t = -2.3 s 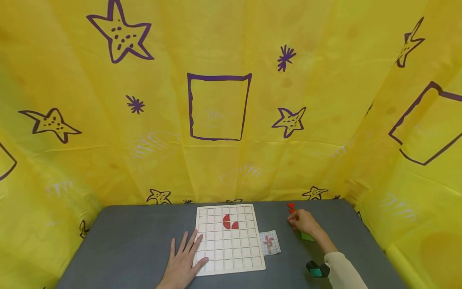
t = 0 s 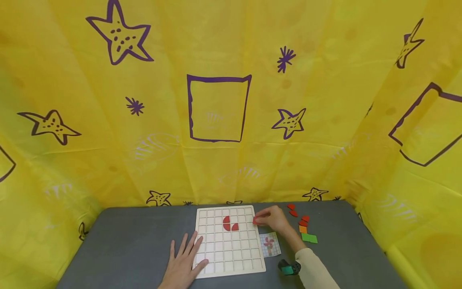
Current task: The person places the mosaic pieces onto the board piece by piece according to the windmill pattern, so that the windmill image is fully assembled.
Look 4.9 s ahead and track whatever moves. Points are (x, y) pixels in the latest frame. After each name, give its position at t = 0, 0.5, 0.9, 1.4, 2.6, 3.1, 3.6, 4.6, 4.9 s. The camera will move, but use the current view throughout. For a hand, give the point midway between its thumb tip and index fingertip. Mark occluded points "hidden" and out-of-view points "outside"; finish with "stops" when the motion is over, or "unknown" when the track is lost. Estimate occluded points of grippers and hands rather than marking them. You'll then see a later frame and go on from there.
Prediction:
red quarter-circle mosaic piece: (255, 221) (246, 226) stops
right hand: (253, 221) (243, 225) (241, 226) (240, 226) (285, 218) (301, 217) (306, 222) (306, 226) (307, 226)

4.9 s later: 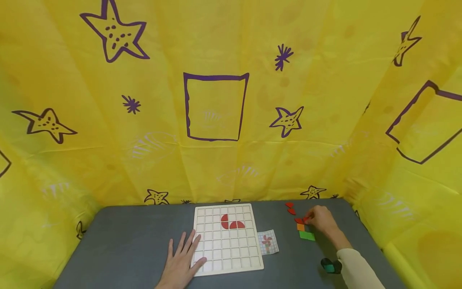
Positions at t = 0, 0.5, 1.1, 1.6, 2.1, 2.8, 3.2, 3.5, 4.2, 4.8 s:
red quarter-circle mosaic piece: (305, 218) (296, 216) (284, 215) (274, 220) (269, 220) (257, 224) (248, 226) (242, 229) (233, 233) (233, 233)
right hand: (304, 224) (295, 217) (281, 217) (272, 223) (267, 224) (255, 226) (246, 227) (240, 230) (232, 234) (233, 231)

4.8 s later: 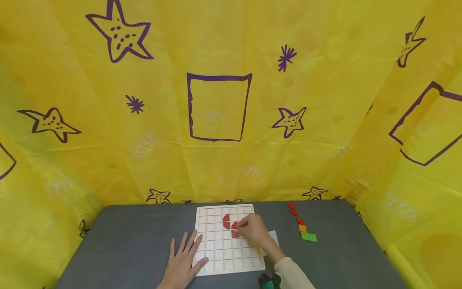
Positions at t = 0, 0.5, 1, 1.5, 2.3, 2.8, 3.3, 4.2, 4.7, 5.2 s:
red quarter-circle mosaic piece: (300, 222) (300, 222) (300, 222) (300, 222) (300, 222) (300, 222) (299, 221) (298, 221) (297, 216) (290, 210)
right hand: (235, 232) (249, 220) (266, 216) (281, 217) (298, 222) (298, 223) (297, 224) (297, 224) (295, 216) (286, 210)

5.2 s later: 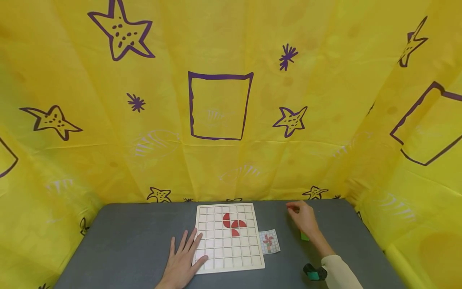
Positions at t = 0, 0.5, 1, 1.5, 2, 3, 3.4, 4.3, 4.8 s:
red quarter-circle mosaic piece: (290, 209) (282, 210) (271, 222) (262, 229) (254, 232) (236, 242) stops
right hand: (286, 209) (278, 210) (268, 221) (260, 227) (252, 231) (235, 241) (234, 241) (232, 242) (236, 236)

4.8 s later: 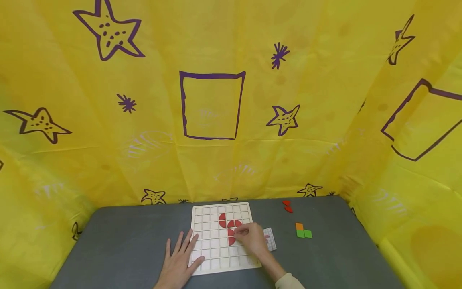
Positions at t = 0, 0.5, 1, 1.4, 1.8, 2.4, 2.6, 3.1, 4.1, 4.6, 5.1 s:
red quarter-circle mosaic piece: (288, 210) (288, 210) (288, 210) (288, 210) (290, 208) (289, 208) (289, 208) (285, 205) (262, 211) (251, 216) (241, 217)
right hand: (232, 236) (257, 215) (278, 210) (285, 210) (288, 209) (288, 214) (289, 213) (283, 208) (262, 211) (250, 216) (241, 217)

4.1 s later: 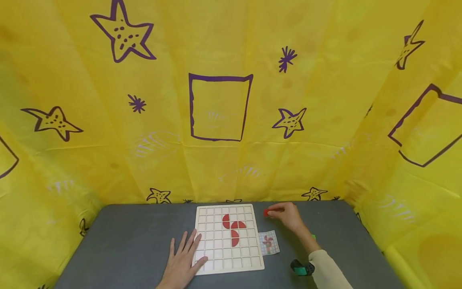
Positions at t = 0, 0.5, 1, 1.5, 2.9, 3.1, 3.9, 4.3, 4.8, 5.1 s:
red quarter-circle mosaic piece: (266, 213) (255, 218) (245, 218) (235, 225) (225, 234) stops
right hand: (266, 213) (253, 217) (244, 218) (234, 225) (224, 233) (224, 233) (223, 234) (222, 233) (222, 232) (219, 231)

